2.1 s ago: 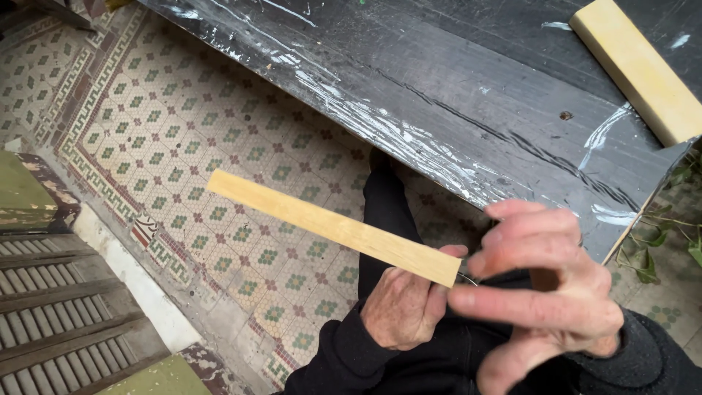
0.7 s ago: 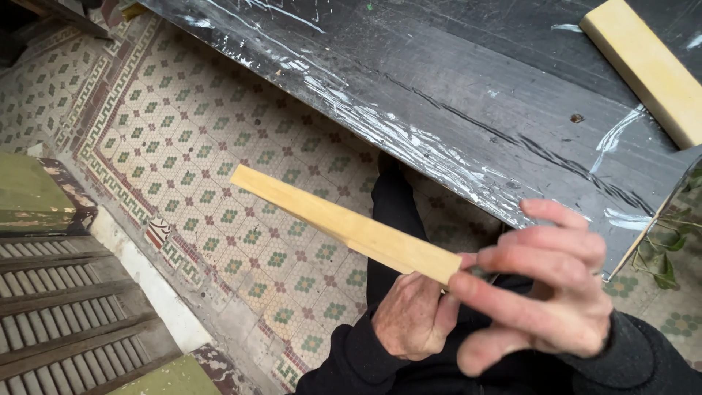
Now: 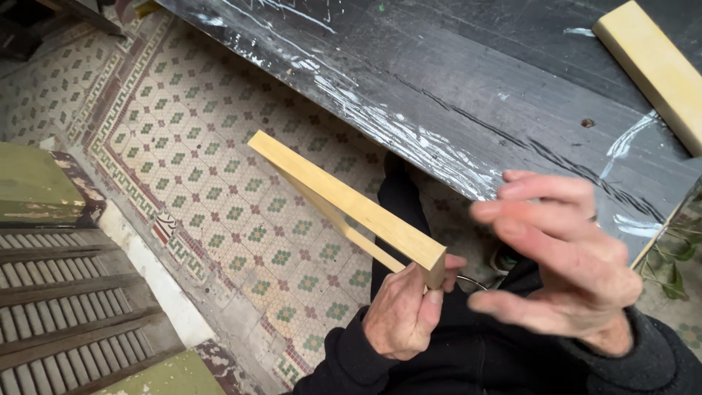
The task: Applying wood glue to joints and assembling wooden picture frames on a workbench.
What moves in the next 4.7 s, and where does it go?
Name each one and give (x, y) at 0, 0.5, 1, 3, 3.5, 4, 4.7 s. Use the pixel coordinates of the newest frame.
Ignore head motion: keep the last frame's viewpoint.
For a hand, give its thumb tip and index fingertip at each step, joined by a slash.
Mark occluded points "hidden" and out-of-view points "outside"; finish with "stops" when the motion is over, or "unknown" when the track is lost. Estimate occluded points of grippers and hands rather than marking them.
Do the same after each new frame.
light wooden picture frame: (347, 211) (344, 209) (304, 253) (371, 265) (372, 267) (376, 270) (374, 275)
white glue bottle with brown nozzle: hidden hidden outside (513, 170) (527, 172) (540, 173) (548, 172)
left hand: (442, 288)/(455, 259) (434, 297)/(448, 271) (368, 286)/(379, 262) (477, 293)/(475, 275) (478, 297)/(478, 280) (485, 300)/(484, 283) (484, 303)/(482, 285)
right hand: (473, 300)/(495, 223) (441, 329)/(484, 287) outside (549, 110)/(493, 76) unknown

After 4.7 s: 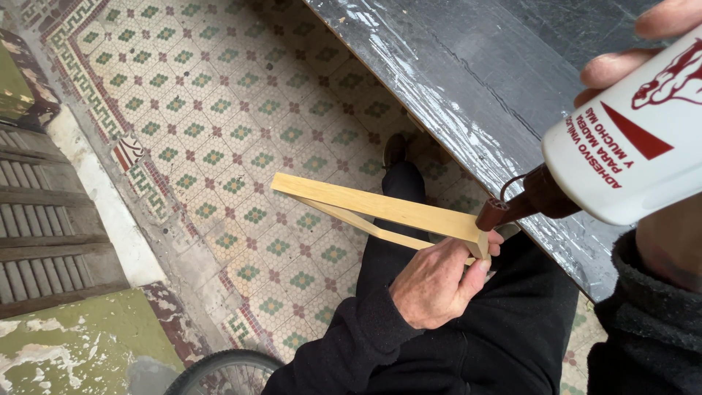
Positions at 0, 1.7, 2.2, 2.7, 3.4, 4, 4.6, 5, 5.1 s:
light wooden picture frame: (380, 217) (355, 191) (325, 206) (361, 172) (364, 141) (322, 116) (319, 237) (325, 235) (328, 236)
white glue bottle with brown nozzle: (634, 134) hidden outside outside outside outside hidden hidden hidden
left hand: (487, 265)/(488, 248) (451, 226)/(458, 206) (400, 224)/(405, 209) (431, 214)/(439, 197) (443, 238)/(457, 219) (340, 202)/(341, 194) (370, 234)/(300, 234) stops

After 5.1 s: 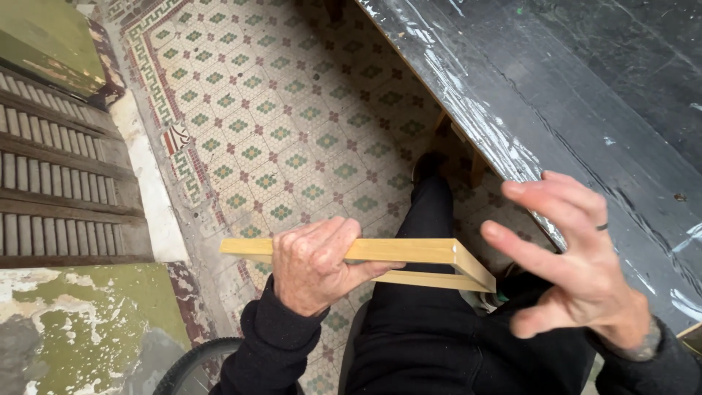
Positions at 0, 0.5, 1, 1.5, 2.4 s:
light wooden picture frame: (362, 259) (385, 254) (400, 258) stops
left hand: (404, 262)/(341, 254) (427, 266)/(366, 246) (435, 266)/(379, 245) stops
right hand: (504, 338)/(486, 233) (549, 366)/(494, 260) (585, 378)/(529, 274) (554, 375)/(521, 258) (525, 360)/(514, 253)

